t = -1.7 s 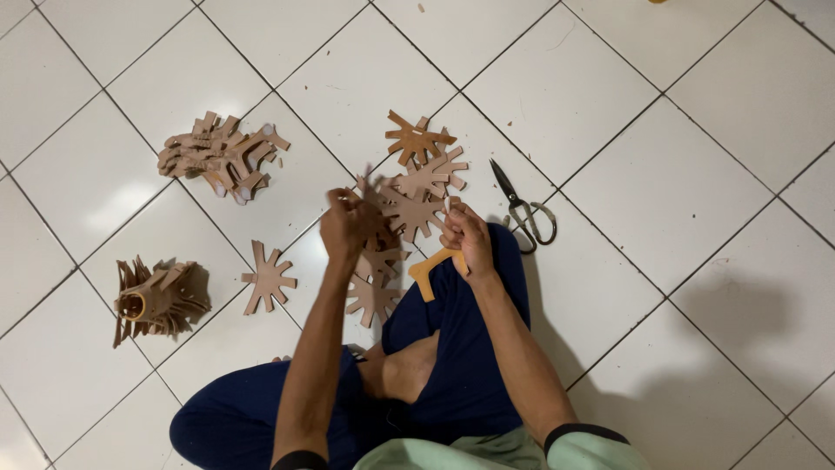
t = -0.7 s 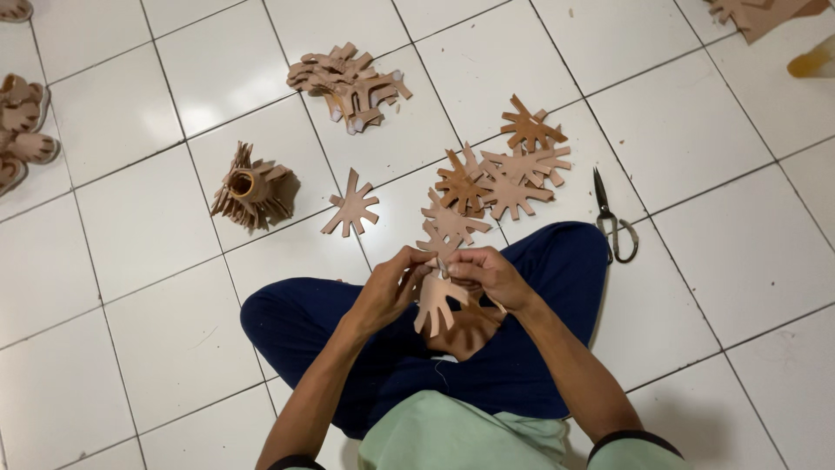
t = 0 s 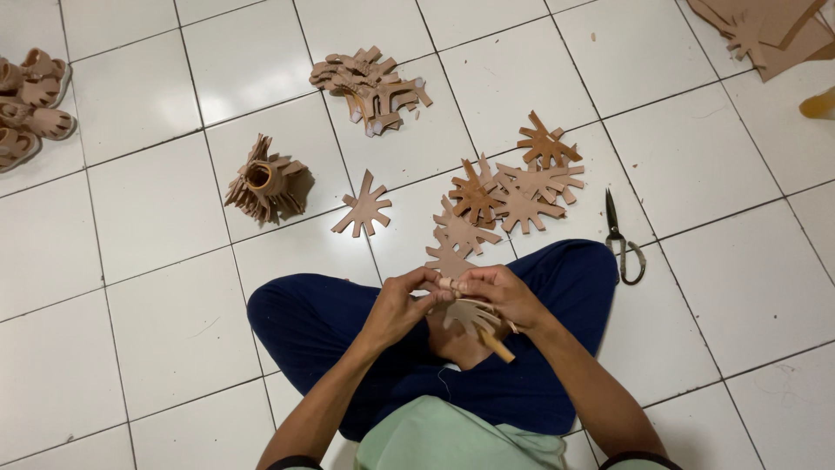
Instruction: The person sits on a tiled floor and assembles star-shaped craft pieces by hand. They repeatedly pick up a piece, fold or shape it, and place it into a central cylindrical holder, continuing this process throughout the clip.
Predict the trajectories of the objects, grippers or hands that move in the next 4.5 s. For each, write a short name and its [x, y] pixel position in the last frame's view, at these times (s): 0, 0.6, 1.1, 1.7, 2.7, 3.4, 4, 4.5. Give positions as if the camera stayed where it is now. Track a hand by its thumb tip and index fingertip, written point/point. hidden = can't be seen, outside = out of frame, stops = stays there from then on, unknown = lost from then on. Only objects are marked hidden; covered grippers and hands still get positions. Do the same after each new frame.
tan star-shaped cutout: [467, 311] [449, 309] [444, 320] [428, 298] [409, 298] [409, 294] [405, 310] [473, 285]
tan strap with yellow backing: [493, 342] hidden hidden hidden hidden hidden [401, 262] [440, 239]
left hand: [448, 296]/[446, 287] [435, 282]/[430, 259] [435, 298]/[434, 282] [414, 259]/[417, 257] [393, 257]/[398, 254] [400, 255]/[400, 259] [413, 276]/[421, 258] [416, 229]/[411, 210]
right hand: [458, 281]/[453, 292] [449, 285]/[453, 279] [448, 294]/[451, 277] [423, 270]/[425, 254] [416, 271]/[410, 258] [409, 269]/[411, 256] [418, 285]/[411, 279] [464, 246]/[464, 230]

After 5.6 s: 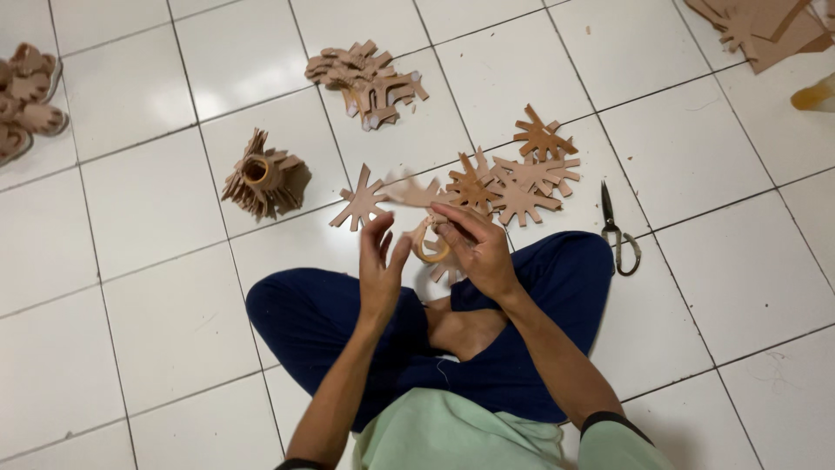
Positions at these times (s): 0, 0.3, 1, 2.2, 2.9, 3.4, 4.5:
tan star-shaped cutout: [412, 195] [403, 215] [249, 159] [238, 171] [238, 171] hidden hidden
tan strap with yellow backing: [429, 242] [424, 264] [263, 165] [252, 168] [252, 168] hidden hidden
tan strap with yellow backing: hidden hidden hidden [351, 83] [428, 231] [425, 239] [462, 295]
left hand: [408, 241]/[393, 220] [414, 249]/[410, 239] [266, 165]/[255, 170] [367, 99]/[368, 82] [432, 238]/[425, 224] [415, 236]/[415, 230] [448, 265]/[451, 261]
right hand: [441, 229]/[436, 205] [428, 248]/[420, 226] [453, 266]/[449, 248] [428, 265]/[425, 273] [433, 243]/[436, 213] [425, 248]/[426, 227] [456, 273]/[460, 274]

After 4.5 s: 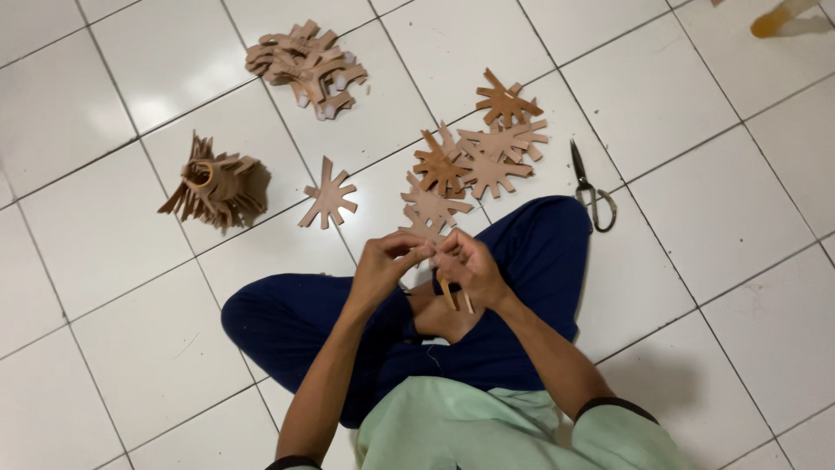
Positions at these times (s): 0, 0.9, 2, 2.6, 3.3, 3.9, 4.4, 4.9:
tan star cutout with brown backing: [505, 102] [504, 97] [424, 249] [403, 283] [420, 300] [414, 314] stops
tan strap with yellow backing: [446, 278] [467, 251] [452, 278] [440, 279] [471, 306] [456, 309] [456, 315] [456, 321]
left hand: [428, 251]/[431, 245] [487, 131]/[475, 115] [398, 240]/[390, 212] [395, 255]/[402, 235] [412, 272]/[412, 269] [415, 285]/[411, 278] [425, 287]/[420, 281] [407, 275]/[414, 273]
right hand: [438, 258]/[442, 257] [477, 213]/[479, 220] [428, 264]/[425, 259] [417, 252]/[412, 255] [426, 265]/[422, 272] [424, 286]/[429, 268] [435, 292]/[437, 278] [416, 290]/[418, 272]

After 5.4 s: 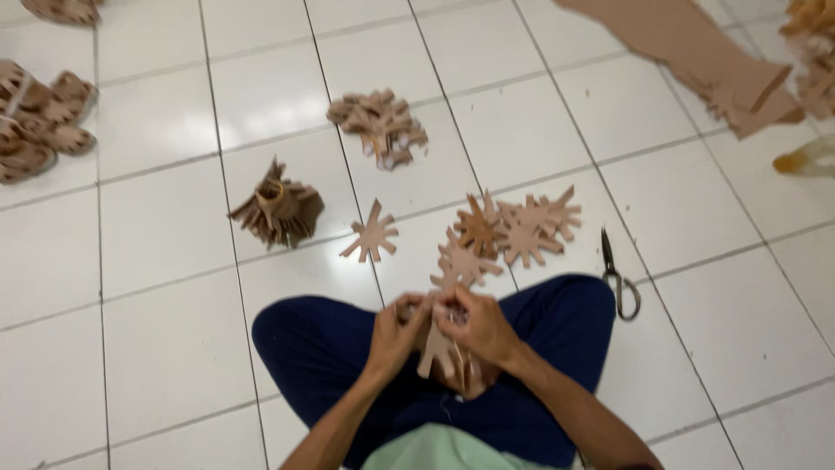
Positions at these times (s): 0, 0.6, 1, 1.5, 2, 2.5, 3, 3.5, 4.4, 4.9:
tan star cutout with brown backing: [441, 346] [446, 322] [451, 327] [442, 311] [451, 326] [441, 317] [442, 306] [451, 348] [456, 323] [455, 325]
tan strap with yellow backing: [465, 366] [478, 330] [485, 338] [461, 297] [483, 339] [469, 310] [465, 301] [469, 320] [429, 282] [433, 282]
left hand: [429, 304]/[430, 304] [434, 287]/[437, 289] [433, 289]/[435, 294] [424, 286]/[422, 281] [430, 300]/[431, 292] [423, 290]/[420, 286] [418, 283]/[420, 283] [445, 305]/[443, 287] [418, 280]/[407, 255] [429, 294]/[419, 263]
right hand: [438, 316]/[442, 301] [442, 298]/[443, 281] [442, 304]/[445, 295] [433, 303]/[437, 276] [437, 316]/[440, 298] [434, 303]/[436, 279] [445, 286]/[444, 258] [455, 299]/[444, 300] [447, 288]/[451, 282] [441, 290]/[448, 286]

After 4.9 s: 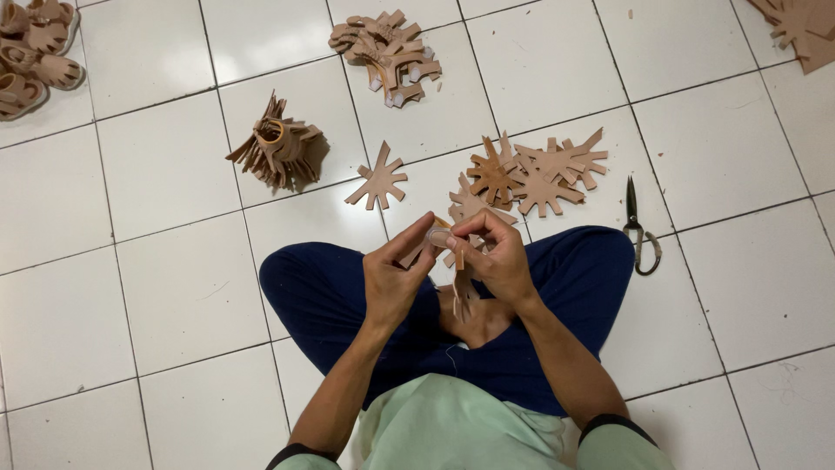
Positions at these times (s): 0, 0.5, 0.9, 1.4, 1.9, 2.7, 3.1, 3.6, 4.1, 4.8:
tan star cutout with brown backing: [461, 281] [409, 205] [429, 212] [240, 94] [258, 133] [261, 134] [261, 134] hidden hidden hidden
tan strap with yellow backing: [440, 236] [431, 223] [435, 257] [267, 127] [279, 143] [282, 142] [282, 142] hidden hidden hidden
tan strap with yellow backing: hidden hidden hidden hidden hidden hidden [371, 74] [409, 85] [458, 214] [460, 239]
left hand: [436, 245]/[427, 213] [433, 246]/[406, 225] [422, 244]/[417, 231] [263, 119]/[264, 122] [304, 143]/[290, 152] [336, 152]/[326, 153] [364, 84]/[363, 57] [398, 109]/[399, 105] [450, 211]/[448, 198] [455, 238]/[455, 234]
right hand: [449, 241]/[457, 237] [453, 232]/[450, 216] [435, 240]/[431, 220] [460, 249]/[456, 236] [449, 256]/[444, 248] [438, 262]/[436, 251] [433, 266]/[430, 258] [427, 271]/[427, 264] [453, 223]/[454, 192] [462, 247]/[461, 236]

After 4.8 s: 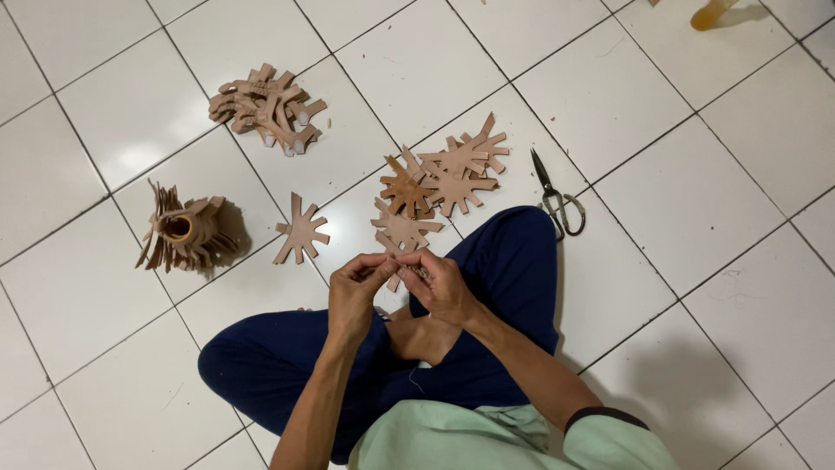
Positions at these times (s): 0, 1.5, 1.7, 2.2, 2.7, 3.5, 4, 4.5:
tan strap with yellow backing: [398, 264] [475, 248] [475, 247] [472, 256] [485, 244] hidden hidden hidden
tan star cutout with brown backing: [406, 188] [397, 184] [353, 184] [355, 193] stops
tan star-shaped cutout: [398, 251] [398, 251] [398, 251] [408, 251] [427, 255] [430, 243] [422, 246] [436, 260]
left hand: [393, 264]/[394, 259] [391, 188]/[372, 179] [339, 182]/[343, 179] [392, 243]/[385, 228] [428, 236]/[417, 222] [420, 218]/[416, 208] [430, 217]/[433, 203] [438, 229]/[438, 218]
right hand: [401, 272]/[398, 260] [505, 180]/[494, 184] [504, 180]/[493, 183] [484, 187]/[483, 198] [491, 183]/[492, 195] [423, 179]/[433, 183] [414, 148]/[423, 152] [415, 154]/[422, 159]

